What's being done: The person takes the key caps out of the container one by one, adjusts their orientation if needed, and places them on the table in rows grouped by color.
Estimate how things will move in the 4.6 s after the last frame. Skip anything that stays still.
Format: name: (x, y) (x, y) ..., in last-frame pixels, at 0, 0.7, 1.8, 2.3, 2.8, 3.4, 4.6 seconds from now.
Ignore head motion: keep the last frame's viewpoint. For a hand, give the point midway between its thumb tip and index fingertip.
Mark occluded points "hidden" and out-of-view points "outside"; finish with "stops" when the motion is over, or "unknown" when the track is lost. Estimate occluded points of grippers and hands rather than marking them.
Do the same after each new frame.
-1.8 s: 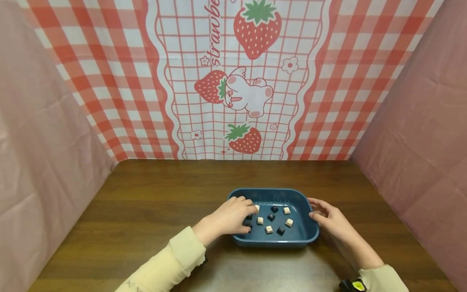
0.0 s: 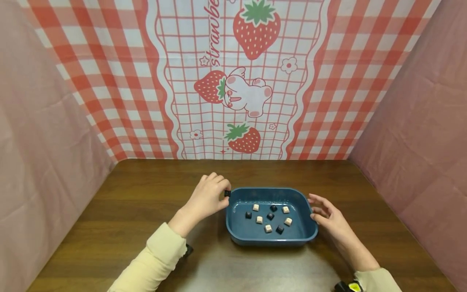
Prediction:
black key cap: (228, 193) (216, 184) stops
black key cap: (248, 215) (248, 215) (248, 215) (248, 215) (248, 215) (249, 215) (235, 193)
left hand: (233, 194) (221, 185) (222, 182) (236, 180) (253, 203) (253, 215) (240, 195)

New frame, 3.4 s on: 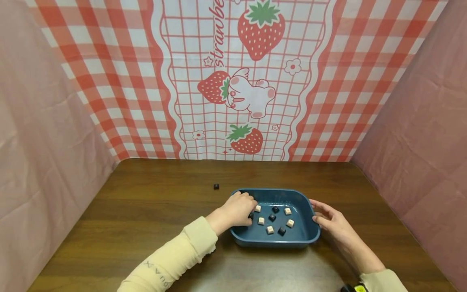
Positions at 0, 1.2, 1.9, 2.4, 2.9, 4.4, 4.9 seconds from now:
black key cap: (251, 216) (237, 194) (212, 180) (209, 185) stops
left hand: (255, 216) (242, 195) (216, 181) (213, 185) (213, 185) (274, 206) (286, 221)

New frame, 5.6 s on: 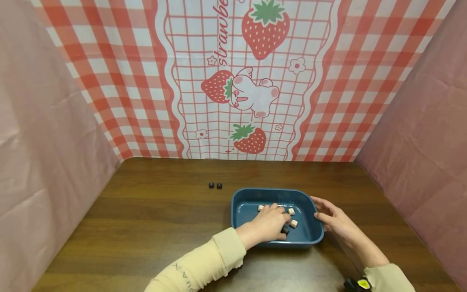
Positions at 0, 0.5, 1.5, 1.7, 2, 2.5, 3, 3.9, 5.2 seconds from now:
black key cap: (285, 230) (285, 230) (281, 216) (278, 210) (268, 198) (249, 178) (227, 170) (202, 181) hidden
left hand: (291, 231) (288, 232) (284, 218) (281, 212) (273, 200) (253, 180) (232, 172) (208, 182) (213, 179)

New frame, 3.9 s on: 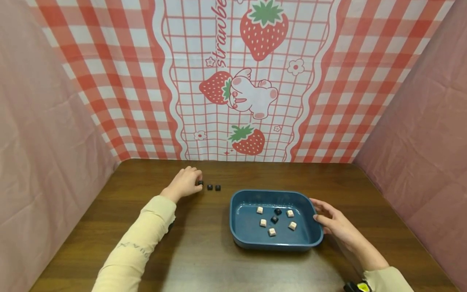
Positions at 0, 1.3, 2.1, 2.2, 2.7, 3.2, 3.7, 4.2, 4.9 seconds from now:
left hand: (206, 184) (211, 181) (229, 182) (236, 186) (257, 196) (274, 204) (280, 214) (278, 219) (275, 215)

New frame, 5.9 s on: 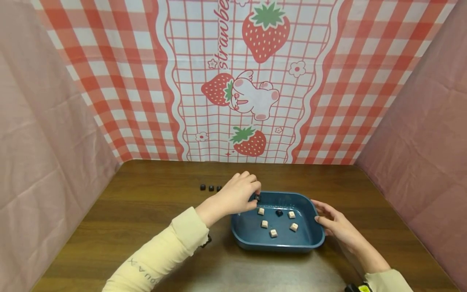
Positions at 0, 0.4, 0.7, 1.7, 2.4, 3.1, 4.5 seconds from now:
black key cap: (258, 197) (241, 188) (230, 184) (196, 182) (195, 185) (195, 186) hidden
left hand: (261, 199) (245, 188) (232, 184) (201, 182) (199, 186) (200, 186) (219, 176)

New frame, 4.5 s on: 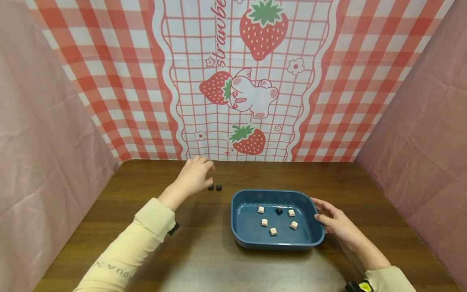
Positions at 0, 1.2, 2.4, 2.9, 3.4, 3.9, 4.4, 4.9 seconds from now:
black key cap: (279, 211) (279, 211) (279, 211) (279, 212) (275, 214) (275, 214) (268, 204) (252, 189)
left hand: (218, 175) (271, 192) (284, 209) (282, 211) (278, 215) (280, 215) (272, 206) (256, 191)

